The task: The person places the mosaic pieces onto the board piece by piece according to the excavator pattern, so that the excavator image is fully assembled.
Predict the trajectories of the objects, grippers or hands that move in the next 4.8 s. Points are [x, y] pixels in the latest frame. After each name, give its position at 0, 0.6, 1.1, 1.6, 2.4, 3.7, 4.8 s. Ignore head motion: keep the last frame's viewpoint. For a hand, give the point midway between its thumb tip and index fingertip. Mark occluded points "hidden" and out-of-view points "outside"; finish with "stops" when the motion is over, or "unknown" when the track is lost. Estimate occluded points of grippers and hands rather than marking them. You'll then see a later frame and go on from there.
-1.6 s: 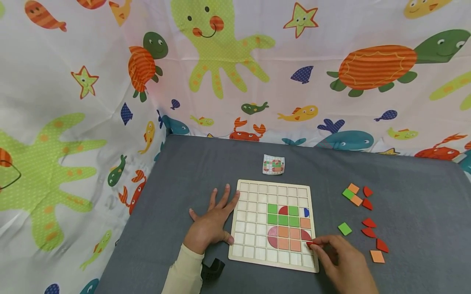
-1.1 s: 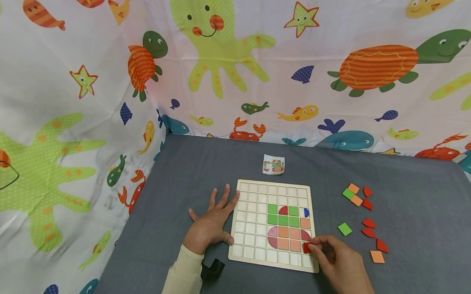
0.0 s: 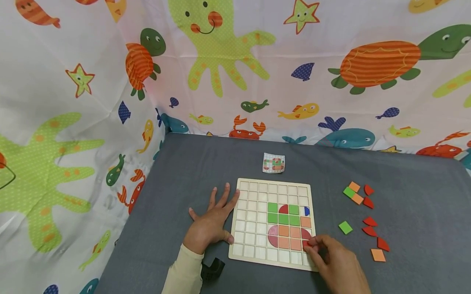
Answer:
red quarter-circle tile: [383, 243] [383, 243] [383, 243] [383, 243] [383, 243] [380, 244] [326, 211]
right hand: [306, 246] [307, 247] [309, 247] [316, 243] [360, 233] [379, 247] [325, 213]

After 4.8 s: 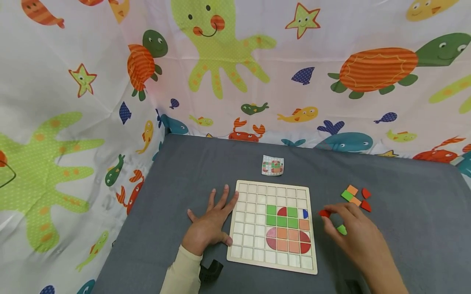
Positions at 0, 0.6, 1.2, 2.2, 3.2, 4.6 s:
red quarter-circle tile: [325, 213] [288, 198] [272, 198] stops
right hand: [324, 215] [287, 203] [272, 201] [273, 202] [303, 193] [353, 207]

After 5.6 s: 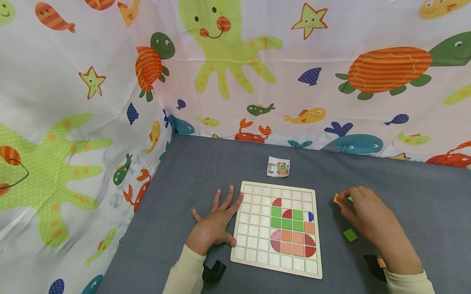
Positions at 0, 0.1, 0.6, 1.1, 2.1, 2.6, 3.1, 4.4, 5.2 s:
orange square tile: [337, 198] [329, 199] [295, 199] [287, 202] stops
right hand: [340, 203] [332, 203] [298, 203] [289, 204] [288, 204] [305, 202] [339, 203] [372, 211] [362, 210]

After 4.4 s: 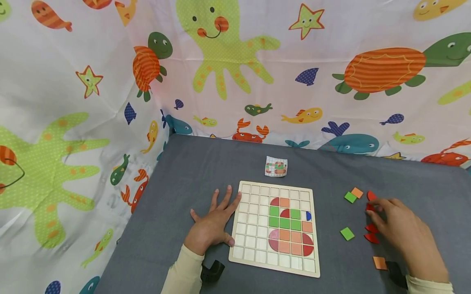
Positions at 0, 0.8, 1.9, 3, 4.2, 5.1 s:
red quarter-circle tile: [369, 208] [362, 209] [303, 198] [295, 201] [294, 203] [294, 204]
right hand: [369, 210] [358, 209] [303, 200] [294, 205] [295, 201] [344, 189]

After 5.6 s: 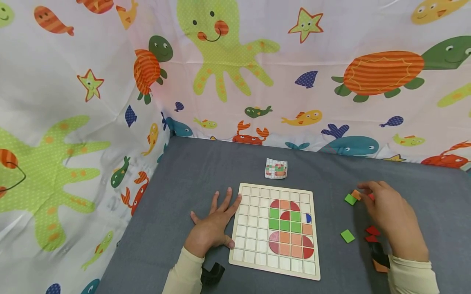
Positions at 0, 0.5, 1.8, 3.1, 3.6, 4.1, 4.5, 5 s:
orange square tile: [356, 194] [357, 194] [346, 186] [272, 204] [263, 211] stops
right hand: [357, 192] [356, 195] [347, 187] [274, 207] [266, 211] stops

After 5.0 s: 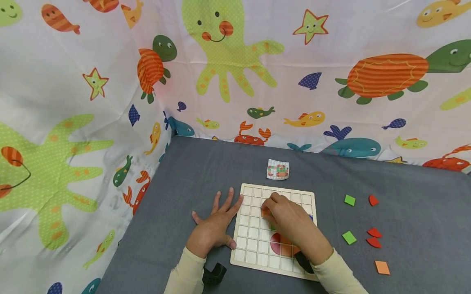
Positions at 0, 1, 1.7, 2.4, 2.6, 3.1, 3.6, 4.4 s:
green square tile: [350, 200] [350, 200] [350, 200] [351, 199] [350, 199] [345, 199] [318, 191] [275, 199]
right hand: [266, 213] [290, 202] [332, 194] [347, 198] [347, 200] [347, 199] [319, 192] [277, 201]

